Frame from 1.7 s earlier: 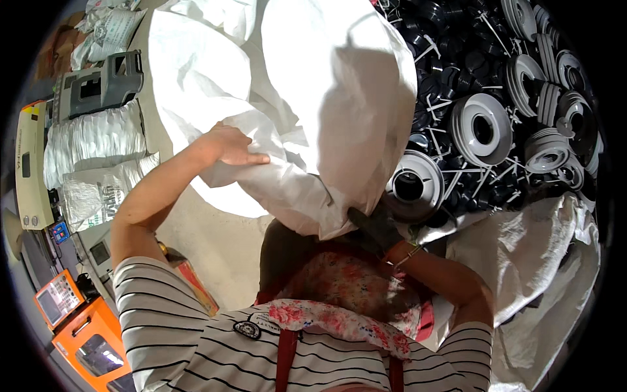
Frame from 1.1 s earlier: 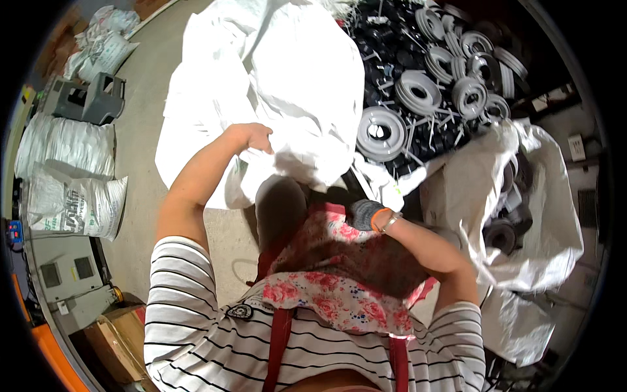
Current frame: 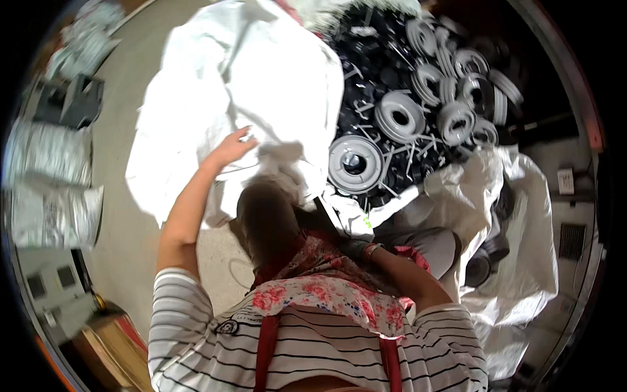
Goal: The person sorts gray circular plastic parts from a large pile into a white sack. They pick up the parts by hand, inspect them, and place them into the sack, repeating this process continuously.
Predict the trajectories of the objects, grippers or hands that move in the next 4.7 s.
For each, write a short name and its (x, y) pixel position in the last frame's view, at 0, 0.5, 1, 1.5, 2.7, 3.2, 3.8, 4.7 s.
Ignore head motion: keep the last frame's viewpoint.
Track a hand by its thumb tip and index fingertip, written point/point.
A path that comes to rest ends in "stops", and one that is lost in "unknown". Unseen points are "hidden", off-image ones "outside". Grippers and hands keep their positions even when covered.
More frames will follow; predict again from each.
white woven sack: (240, 113) (229, 111) (236, 105) (243, 87) stops
left hand: (258, 140)/(248, 129) (242, 167)/(223, 149) (257, 121)/(243, 106) (315, 106)/(292, 94) (308, 111)/(289, 95) (297, 115)/(280, 99) (300, 114)/(280, 98) (306, 124)/(285, 98)
right hand: (340, 248)/(340, 241) (277, 136)/(272, 108) (333, 112)/(333, 85) (494, 89)/(509, 76) (492, 106)/(501, 87) (482, 90)/(484, 86) (517, 127)/(521, 131) (483, 90)/(490, 78)

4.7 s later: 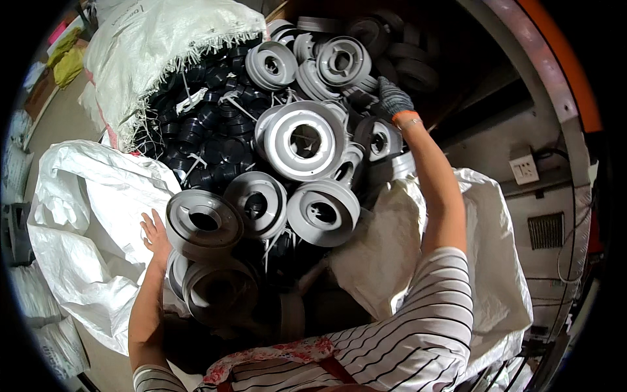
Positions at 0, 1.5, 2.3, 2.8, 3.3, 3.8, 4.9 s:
gray plastic ring: hidden (201, 156) (189, 140) stops
gray plastic ring: hidden hidden (272, 171) (265, 275) stops
gray plastic ring: hidden hidden hidden (263, 122) (185, 158) stops
right hand: (374, 98)/(381, 77) (363, 104)/(386, 86) (336, 81)/(348, 84) (325, 110)/(326, 101) (266, 205)/(256, 184) (377, 92)/(378, 73) (274, 97)/(285, 77)

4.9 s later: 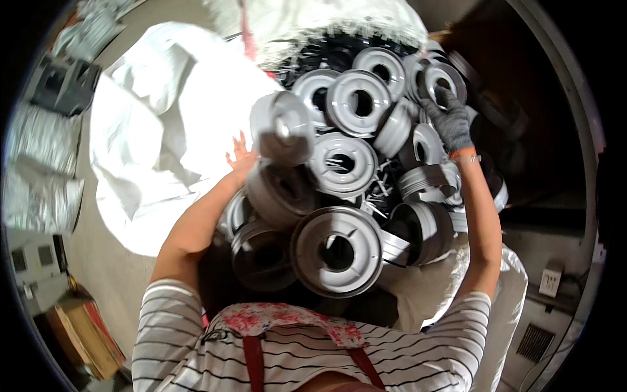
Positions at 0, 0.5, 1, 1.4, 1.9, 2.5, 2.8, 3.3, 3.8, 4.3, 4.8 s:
gray plastic ring: (240, 216) (240, 216) (240, 216) (248, 215) (219, 213) (199, 224) (206, 222) (203, 222) (241, 247) (244, 241) (157, 212)
gray plastic ring: hidden hidden hidden hidden hidden hidden hidden (318, 214) (318, 214) (318, 214) (322, 194)
gray plastic ring: (337, 252) (337, 252) (337, 252) (413, 204) (400, 224) hidden hidden hidden hidden hidden hidden
black plastic cap: hidden hidden hidden hidden hidden hidden hidden hidden (249, 265) (253, 250) (202, 233)
right hand: (424, 109)/(436, 97) (310, 142)/(332, 113) (265, 286)/(253, 260) (366, 235)/(356, 209) (292, 262)/(280, 233) (335, 212)/(338, 188) (288, 227)/(287, 206) (262, 240)/(281, 204) (241, 264)/(241, 240) (251, 256)/(264, 255) (352, 195)/(361, 191)

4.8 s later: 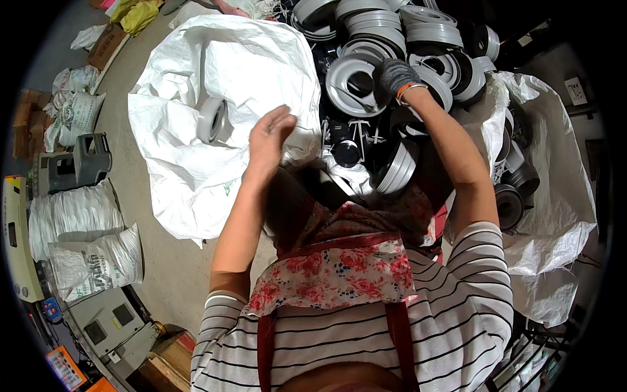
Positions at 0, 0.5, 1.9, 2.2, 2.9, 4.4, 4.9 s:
gray plastic ring: (356, 85) (356, 65) (333, 142) (320, 128) (231, 134) stops
gray plastic ring: (397, 169) (397, 169) (397, 169) (397, 169) (340, 165) (331, 152) (316, 132)
black plastic cap: (274, 135) (224, 141) (224, 141) (224, 141) hidden hidden hidden
black plastic cap: hidden hidden (341, 145) (333, 133) (232, 135) stops
black plastic cap: hidden hidden hidden hidden hidden (335, 149) (329, 133)
left hand: (288, 117)/(279, 106) (354, 95)/(347, 77) (316, 135)/(330, 139) (323, 145)/(325, 142) (308, 157)/(331, 158) (310, 147)/(320, 144) (322, 154)/(316, 139)
right hand: (378, 74)/(383, 71) (345, 153)/(333, 143) (342, 156)/(330, 130) (329, 149)/(341, 141) (365, 195)/(352, 168) (340, 161)/(318, 147) (326, 151)/(332, 130)

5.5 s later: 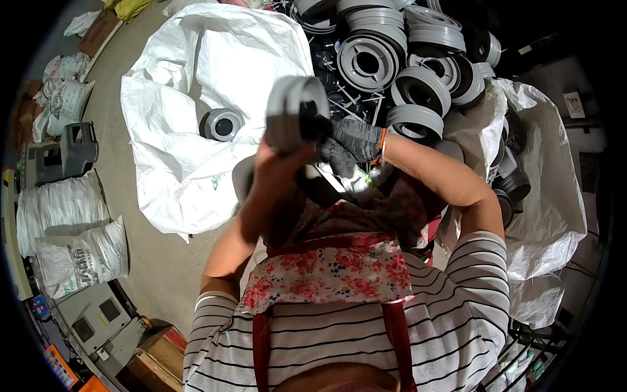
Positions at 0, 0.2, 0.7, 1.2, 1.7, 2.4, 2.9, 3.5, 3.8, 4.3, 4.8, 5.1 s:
gray plastic ring: (297, 115) (214, 92) (220, 124) (220, 124) (220, 124) (220, 124) hidden hidden hidden hidden hidden hidden
gray plastic ring: (367, 63) (367, 59) (323, 114) (276, 125) (320, 137) (301, 113) (218, 130) stops
gray plastic ring: (414, 124) (414, 124) (414, 124) (414, 124) (414, 124) (414, 124) (360, 114) (295, 130) (322, 128) (318, 131) (322, 141) (320, 129)
black plastic cap: hidden hidden hidden (332, 105) (329, 135) (311, 113) (208, 131) hidden hidden hidden hidden hidden
black plastic cap: hidden hidden hidden hidden hidden hidden hidden hidden (335, 123) (326, 125) (327, 141) (330, 129)
left hand: (304, 145)/(291, 123) (239, 110)/(200, 92) (278, 124)/(290, 110) (283, 130)/(281, 118) (305, 140)/(312, 137) (306, 141)/(297, 125) (301, 129)/(304, 118) (303, 138)/(299, 128) (314, 131)/(318, 123) (311, 136)/(312, 130) (307, 142)/(315, 137) (326, 154)/(316, 131)
right hand: (321, 148)/(321, 136) (353, 87)/(347, 79) (353, 70)/(340, 79) (333, 118)/(336, 111) (335, 151)/(321, 114) (335, 142)/(341, 141) (383, 92)/(384, 83) (359, 117)/(360, 110) (345, 113)/(343, 98) (329, 119)/(335, 111) (337, 157)/(319, 123) (325, 122)/(329, 140)

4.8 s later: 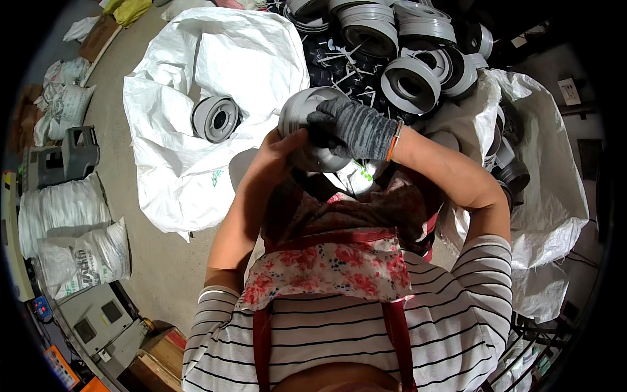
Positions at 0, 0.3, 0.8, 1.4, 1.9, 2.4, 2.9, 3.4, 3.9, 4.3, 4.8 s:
gray plastic ring: (313, 128) (311, 117) (309, 119) (200, 99) (218, 111) stops
gray plastic ring: (410, 85) (410, 85) (410, 85) (414, 86) (297, 119) (312, 123) (309, 127) (277, 99) (206, 117) stops
gray plastic ring: (430, 65) (430, 65) (430, 65) (430, 65) (430, 65) (430, 65) (430, 65) (430, 65) (360, 98) (322, 119) (314, 114)
black plastic cap: (321, 132) (324, 121) (320, 120) (269, 117) (219, 117) (219, 117) (219, 117) (219, 117) hidden hidden hidden
black plastic cap: hidden hidden hidden hidden hidden (328, 107) (319, 128) (291, 101) (204, 116) stops
left hand: (301, 132)/(309, 128) (320, 144)/(310, 122) (318, 144)/(306, 122) (243, 110)/(208, 93) (294, 124)/(296, 116) (308, 133)/(307, 124) (303, 140)/(306, 126) (293, 129)/(271, 109) (309, 135)/(302, 119) (306, 126)/(313, 119) (306, 123)/(314, 116)
right hand: (331, 148)/(313, 114) (318, 113)/(324, 131) (320, 123)/(335, 140) (405, 71)/(405, 64) (362, 114)/(370, 112) (325, 124)/(337, 97) (321, 143)/(311, 106) (328, 101)/(342, 117) (380, 77)/(382, 69) (374, 93)/(377, 90) (329, 128)/(330, 111)

